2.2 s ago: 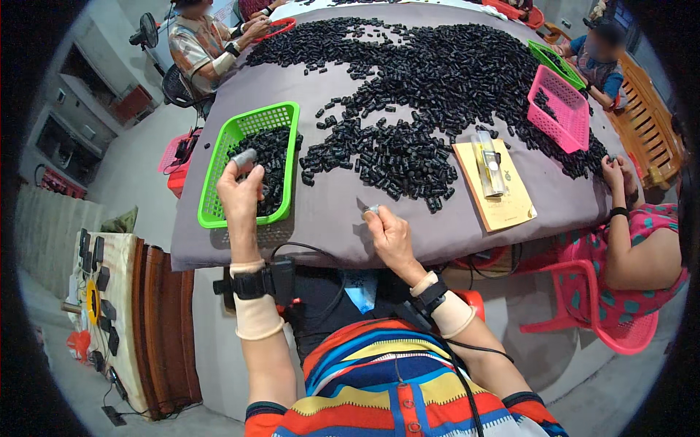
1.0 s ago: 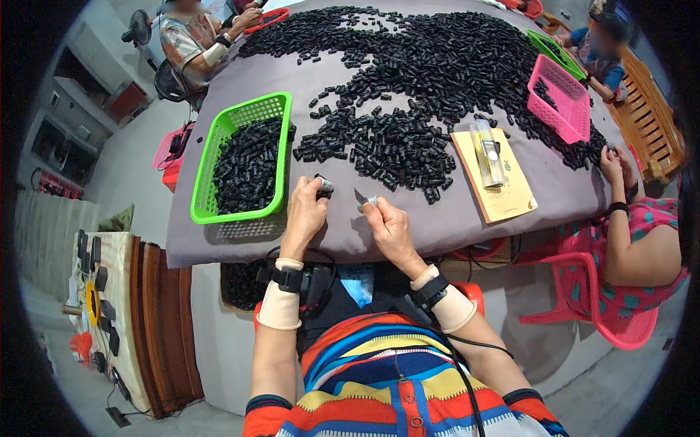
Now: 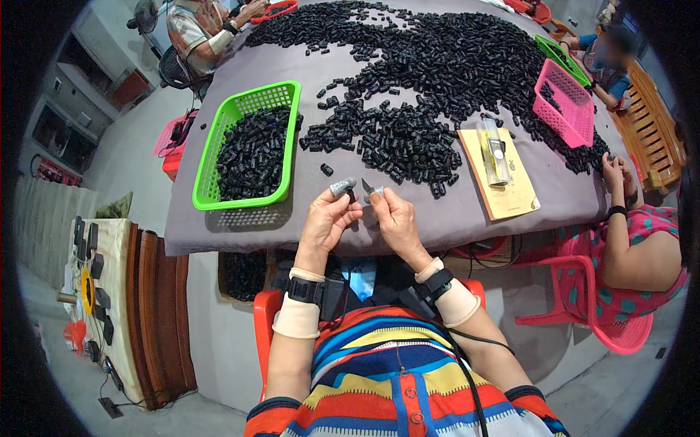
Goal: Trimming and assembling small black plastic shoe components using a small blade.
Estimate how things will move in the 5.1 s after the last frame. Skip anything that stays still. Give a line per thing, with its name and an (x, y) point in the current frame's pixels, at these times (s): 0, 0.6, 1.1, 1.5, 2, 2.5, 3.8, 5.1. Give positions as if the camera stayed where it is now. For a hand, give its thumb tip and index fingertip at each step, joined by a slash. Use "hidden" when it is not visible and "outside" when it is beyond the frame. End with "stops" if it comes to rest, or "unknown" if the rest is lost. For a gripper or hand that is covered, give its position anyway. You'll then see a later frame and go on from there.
small trimming blade: (367, 188) (354, 200) (352, 202) (350, 202) (349, 203) (349, 200) (351, 200) (364, 190)
small black plastic piece: (327, 169) (327, 169) (327, 169) (327, 169) (327, 169) (327, 169) (327, 169) (348, 184)
left hand: (346, 195)/(350, 183) (342, 194)/(346, 181) (343, 198)/(348, 183) (341, 198)/(348, 185) (344, 200)/(350, 188) (345, 200)/(351, 188) (344, 198)/(350, 188) (343, 181)/(347, 174)
right hand: (373, 196)/(382, 207) (364, 206)/(373, 212) (360, 208)/(371, 214) (359, 208)/(368, 213) (356, 210)/(366, 214) (355, 206)/(366, 212) (358, 207)/(369, 211) (372, 199)/(380, 207)

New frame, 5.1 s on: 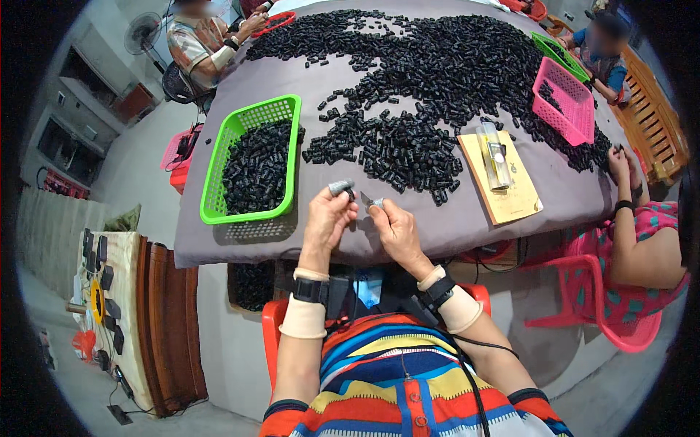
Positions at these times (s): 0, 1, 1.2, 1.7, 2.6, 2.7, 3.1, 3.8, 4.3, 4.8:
small trimming blade: (366, 200) (355, 212) (354, 212) (354, 211) (361, 206) (362, 206) (363, 203) (354, 214) stops
small black plastic piece: (350, 194) (354, 204) stops
left hand: (345, 192)/(349, 185) (349, 206)/(355, 195) (348, 207)/(354, 196) (349, 209)/(354, 197) (346, 208)/(352, 196) (346, 208)/(351, 195) (345, 207)/(350, 193) (346, 211)/(352, 197) stops
right hand: (374, 208)/(382, 217) (365, 218)/(373, 222) (364, 218)/(373, 222) (361, 218)/(372, 222) (368, 214)/(380, 220) (369, 214)/(380, 220) (370, 211)/(382, 220) (363, 220)/(373, 224) stops

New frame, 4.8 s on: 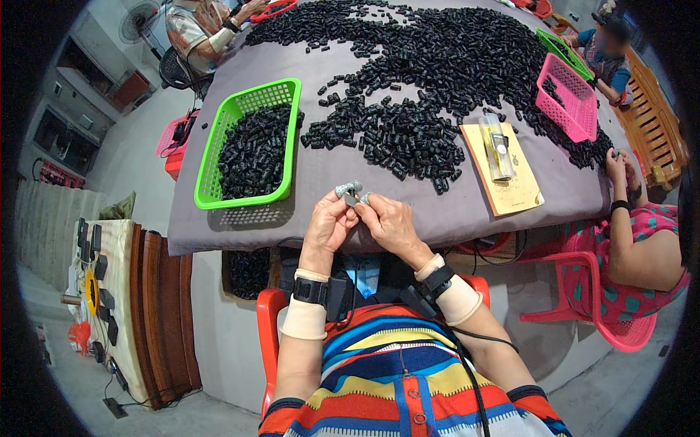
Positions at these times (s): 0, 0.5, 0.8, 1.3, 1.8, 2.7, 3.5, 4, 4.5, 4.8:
small trimming blade: (351, 199) (350, 198) (351, 199) (352, 200) (351, 200) (365, 188) (371, 189) (377, 181) (356, 195) (352, 197)
left hand: (347, 195)/(353, 185) (347, 192)/(352, 184) (346, 194)/(353, 185) (346, 194)/(353, 185) (346, 194)/(353, 185) (273, 143)/(270, 136) (348, 147)/(352, 142) (350, 185)/(352, 171) (343, 188)/(348, 175) (343, 190)/(349, 177)
right hand: (360, 206)/(371, 210) (357, 205)/(368, 210) (359, 204)/(370, 209) (360, 207)/(371, 212) (360, 206)/(372, 211) (372, 196)/(384, 208) (377, 198)/(386, 208) (380, 189)/(384, 201) (365, 201)/(373, 204) (362, 200)/(369, 205)

